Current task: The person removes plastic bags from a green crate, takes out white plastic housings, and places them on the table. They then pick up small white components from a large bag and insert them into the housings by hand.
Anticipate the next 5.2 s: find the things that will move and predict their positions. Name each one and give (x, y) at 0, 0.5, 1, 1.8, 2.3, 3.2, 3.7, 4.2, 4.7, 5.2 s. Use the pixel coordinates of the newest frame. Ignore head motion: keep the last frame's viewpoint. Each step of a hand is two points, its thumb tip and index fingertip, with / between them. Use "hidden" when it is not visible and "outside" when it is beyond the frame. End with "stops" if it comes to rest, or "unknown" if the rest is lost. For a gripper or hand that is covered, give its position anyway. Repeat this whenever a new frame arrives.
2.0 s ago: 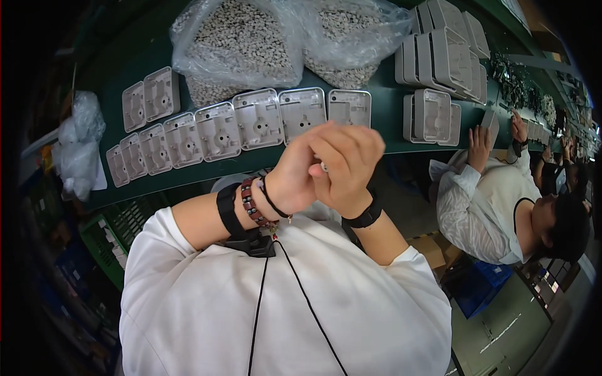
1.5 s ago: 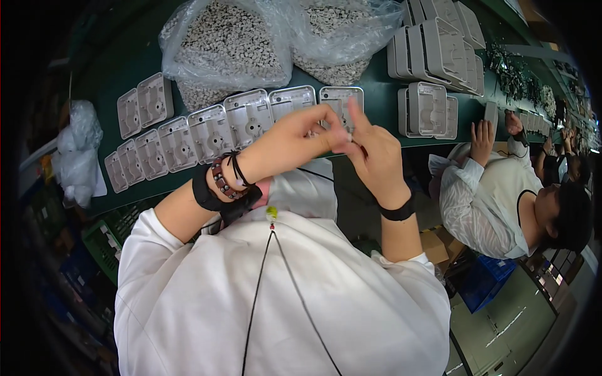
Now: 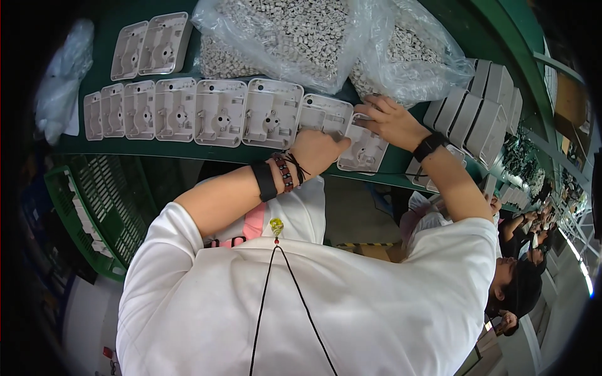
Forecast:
small white plastic component: hidden (288, 150) (298, 164) (313, 156) hidden hidden hidden hidden hidden hidden
left hand: (333, 151)/(339, 142) (290, 156)/(303, 137) (286, 163)/(295, 162) (312, 163)/(303, 175) (299, 134)/(284, 127) (193, 109)/(205, 105) (226, 131)/(234, 128) (254, 130)/(256, 116) (228, 109)/(240, 105) (177, 93)/(210, 109)
right hand: (371, 127)/(366, 122) (307, 157)/(306, 145) (296, 177)/(297, 159) (312, 162)/(311, 158) (333, 110)/(330, 107) (201, 122)/(201, 111) (243, 133)/(244, 127) (278, 96)/(275, 93) (274, 108)/(265, 100) (185, 140)/(188, 129)

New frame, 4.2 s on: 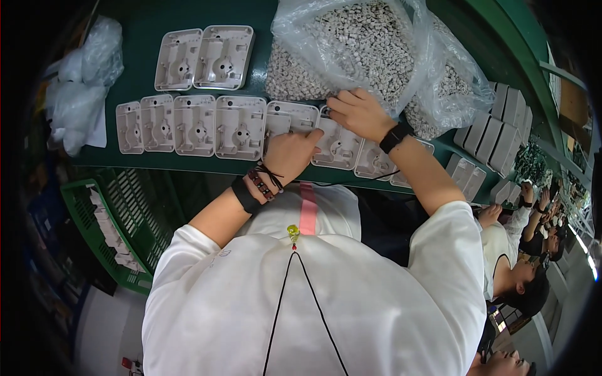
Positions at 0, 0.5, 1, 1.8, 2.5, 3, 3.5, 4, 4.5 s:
left hand: (316, 149)/(317, 136) (304, 132)/(310, 127) (252, 113)/(282, 130) (269, 153)/(266, 174) (271, 119)/(270, 101) (271, 127)/(271, 111) (274, 127)/(274, 112) (252, 129)/(261, 112) (204, 132)/(231, 119)
right hand: (340, 118)/(337, 115) (341, 131)/(332, 123) (263, 161)/(267, 151) (272, 187)/(278, 177) (312, 151)/(308, 144) (289, 117)/(287, 114) (295, 125)/(290, 121) (262, 149)/(262, 140) (222, 156)/(231, 145)

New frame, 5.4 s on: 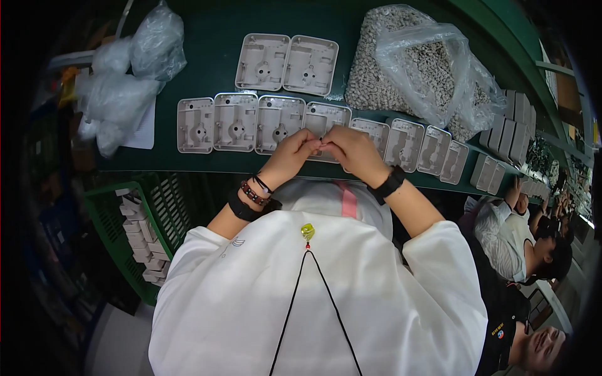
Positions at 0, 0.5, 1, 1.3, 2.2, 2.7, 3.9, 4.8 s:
left hand: (319, 144)/(315, 145) (308, 135)/(301, 121) (307, 134)/(299, 122) (282, 112)/(296, 119) (280, 136)/(277, 133) (266, 125)/(259, 117) (329, 142)/(321, 125) (377, 156)/(377, 148)
right hand: (327, 145)/(329, 140) (328, 112)/(326, 109) (332, 112)/(325, 111) (309, 129)/(307, 118) (285, 131)/(285, 128) (283, 103)/(277, 102) (460, 89)/(461, 86) (472, 84)/(472, 84)

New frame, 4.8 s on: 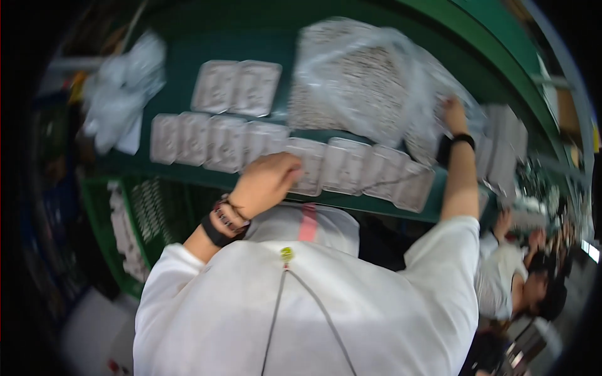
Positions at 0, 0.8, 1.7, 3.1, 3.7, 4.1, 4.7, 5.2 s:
small white plastic component: hidden (339, 169) (172, 153) hidden (181, 144) hidden hidden hidden
small white plastic component: hidden hidden hidden hidden hidden hidden (161, 134) (217, 142)
left hand: (297, 174)/(297, 166) (336, 165)/(338, 164) (172, 153)/(173, 149) (167, 133)/(175, 138) (176, 140)/(185, 148) (189, 149)/(182, 144) (160, 123)/(169, 125) (210, 143)/(215, 143)
right hand: (446, 98)/(447, 98) (344, 177)/(351, 169) (173, 160)/(172, 158) (158, 120)/(167, 102) (186, 146)/(183, 141) (199, 121)/(197, 120) (173, 134)/(167, 123) (219, 146)/(218, 141)

